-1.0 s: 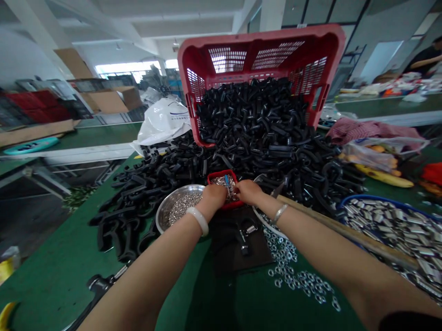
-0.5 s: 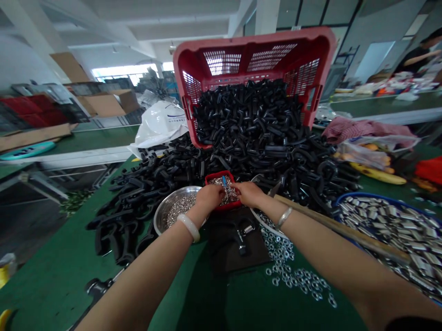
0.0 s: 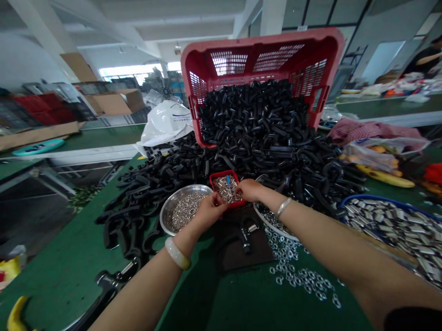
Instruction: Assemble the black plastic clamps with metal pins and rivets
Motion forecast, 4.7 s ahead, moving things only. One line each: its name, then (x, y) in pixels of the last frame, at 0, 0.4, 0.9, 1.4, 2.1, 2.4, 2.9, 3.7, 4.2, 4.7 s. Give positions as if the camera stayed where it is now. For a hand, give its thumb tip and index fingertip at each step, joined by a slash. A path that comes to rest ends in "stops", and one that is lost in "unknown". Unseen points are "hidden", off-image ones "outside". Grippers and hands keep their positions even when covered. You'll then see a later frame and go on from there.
wooden-handled hammer: (338, 223) (338, 223) (338, 223) (338, 223) (338, 223) (338, 223) (322, 216) (299, 233) (337, 228) (337, 228)
left hand: (230, 204)/(222, 204) (241, 217)/(240, 216) (242, 220)/(241, 220) (240, 219)/(240, 218) (244, 229)/(244, 227) (253, 264)/(244, 224) (253, 259)/(240, 217) (250, 260)/(240, 216) (251, 247)/(242, 226) (237, 213)/(230, 226)
right hand: (242, 196)/(236, 195) (243, 193)/(242, 192) (261, 220)/(260, 222) (259, 220)/(259, 222) (264, 234)/(254, 223) (290, 218)/(283, 204) (318, 218)/(317, 213) (301, 244)/(289, 224) (286, 233)/(271, 217) (252, 225)/(249, 226)

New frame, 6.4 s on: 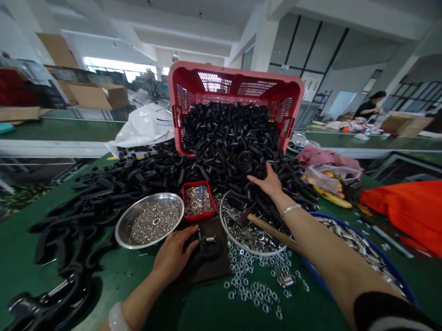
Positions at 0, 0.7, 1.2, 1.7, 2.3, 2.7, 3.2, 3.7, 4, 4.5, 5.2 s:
black plastic clamp with metal sleeve: (202, 246) (189, 257) (194, 249) (193, 254) (180, 253) (188, 249) (185, 247) (186, 250) (186, 249) (185, 251) (183, 252)
small blue-handled tool: (201, 193) (201, 193) (201, 193) (201, 193) (201, 193) (202, 194) (210, 184) (225, 220) (225, 223) (224, 222) (219, 227)
left hand: (197, 241)/(198, 228) (196, 241)/(198, 227) (196, 241)/(199, 227) (197, 241)/(199, 227) (187, 238)/(190, 228) (198, 239)/(200, 225) (196, 244)/(200, 224) stops

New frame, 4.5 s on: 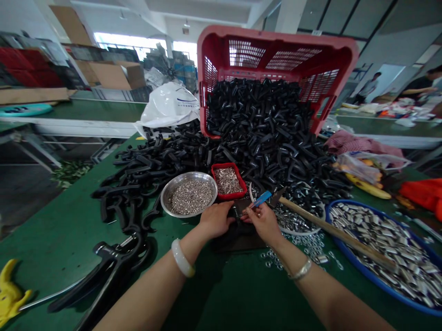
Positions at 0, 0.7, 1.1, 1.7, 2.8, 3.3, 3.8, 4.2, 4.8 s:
black plastic clamp with metal sleeve: (238, 222) (236, 222) (233, 222) (235, 223) (237, 224) (227, 229) (227, 229) (227, 229) (236, 222)
small blue-handled tool: (260, 200) (255, 205) (248, 201) (251, 204) (246, 170) (218, 175) stops
left hand: (233, 218)/(232, 202) (233, 218)/(231, 201) (233, 218)/(232, 202) (233, 218)/(231, 201) (228, 213)/(229, 200) (195, 202)/(194, 202) (193, 201)/(191, 200) (195, 200)/(196, 199) (231, 214)/(230, 214)
right hand: (246, 208)/(250, 208) (243, 212)/(246, 210) (240, 214)/(243, 213) (241, 213)/(243, 211) (238, 180)/(239, 180) (200, 196)/(200, 193) (201, 196)/(201, 195) (212, 190)/(209, 190) (254, 214)/(249, 213)

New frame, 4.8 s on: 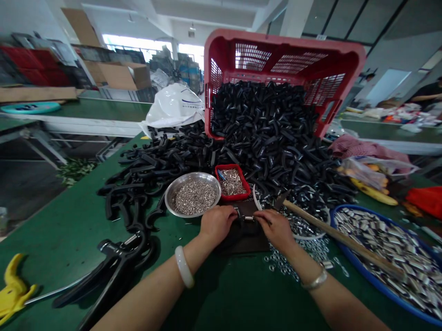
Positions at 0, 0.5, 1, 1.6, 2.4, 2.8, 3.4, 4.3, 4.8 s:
left hand: (235, 216)/(235, 215) (235, 216)/(233, 217) (242, 208)/(242, 208) (242, 207)/(237, 210) (228, 215)/(232, 214) (234, 215)/(235, 214) (241, 218)/(241, 218) (241, 219)/(243, 220) (237, 217)/(240, 221)
right hand: (258, 217)/(254, 216) (259, 220)/(252, 218) (250, 210)/(245, 207) (242, 212)/(243, 212) (247, 224)/(243, 223) (249, 233)/(242, 226) (248, 238)/(243, 227) stops

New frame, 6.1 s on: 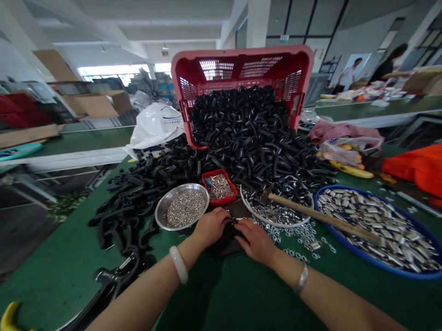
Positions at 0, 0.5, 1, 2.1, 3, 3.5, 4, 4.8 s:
wooden-handled hammer: (318, 215) (318, 215) (318, 215) (318, 215) (301, 225) (290, 237) (295, 230) (287, 229)
left hand: (228, 219)/(230, 219) (229, 219)/(232, 218) (230, 218)/(235, 213) (227, 222)/(238, 211) (229, 242)/(235, 223) (228, 241)/(234, 222) (227, 241)/(234, 222) (226, 241)/(223, 217)
right hand: (239, 236)/(234, 227) (239, 236)/(233, 227) (238, 236)/(234, 227) (241, 235)/(236, 224) (322, 250)/(309, 231) (322, 261)/(305, 233) (321, 255)/(301, 231) (306, 254)/(289, 226)

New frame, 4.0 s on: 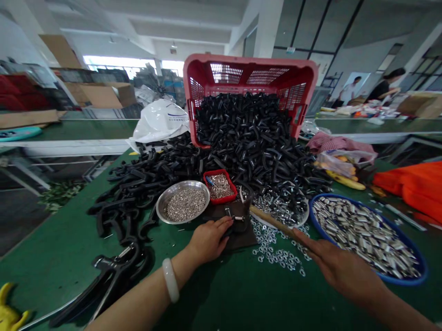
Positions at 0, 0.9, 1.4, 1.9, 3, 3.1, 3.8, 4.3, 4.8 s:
wooden-handled hammer: (290, 234) (283, 232) (293, 219) (300, 210) (309, 226) stops
black plastic clamp with metal sleeve: (231, 225) (227, 225) (217, 231) (105, 265) hidden hidden hidden hidden hidden
black plastic clamp: hidden hidden hidden hidden (198, 165) (205, 170) (245, 213) (247, 214) (254, 222)
left hand: (225, 239)/(233, 222) (224, 239)/(223, 216) (217, 247)/(214, 223) (112, 266)/(98, 253) (199, 167)/(198, 164) (210, 171)/(209, 167) (247, 216)/(250, 214) (248, 218)/(250, 213) (255, 226)/(258, 225)
right hand: (314, 257)/(296, 233) (300, 255)/(286, 228) unknown

